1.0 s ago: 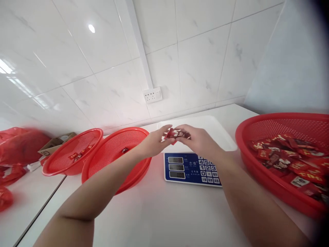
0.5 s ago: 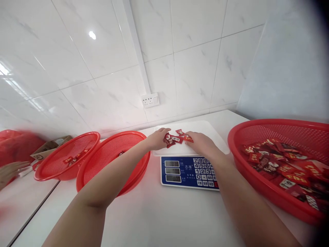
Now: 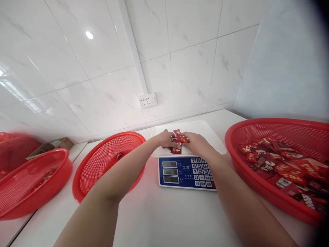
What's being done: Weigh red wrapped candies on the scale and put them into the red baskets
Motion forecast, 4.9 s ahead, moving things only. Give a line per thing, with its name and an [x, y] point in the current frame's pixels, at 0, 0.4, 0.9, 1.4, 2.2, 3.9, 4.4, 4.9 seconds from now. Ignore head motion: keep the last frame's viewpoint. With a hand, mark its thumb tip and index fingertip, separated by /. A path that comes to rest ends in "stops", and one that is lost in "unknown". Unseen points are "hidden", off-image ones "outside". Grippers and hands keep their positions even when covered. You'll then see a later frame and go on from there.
handful of red wrapped candies: [178, 139] [178, 137] [145, 127] [123, 165] hidden hidden hidden hidden
dark red candy packet with white label: [176, 150] [176, 150] [176, 150] [170, 146] [183, 129] hidden hidden hidden
left hand: [182, 148]/[175, 139] [184, 143]/[180, 136] [151, 129]/[151, 126] [131, 149]/[133, 142] [172, 123]/[177, 124] [154, 135]/[160, 129] [148, 132]/[151, 127] [150, 134]/[153, 128]
right hand: [183, 142]/[179, 138] [183, 138]/[176, 133] [186, 131]/[183, 124] [173, 149]/[170, 143] [181, 133]/[179, 129] unknown

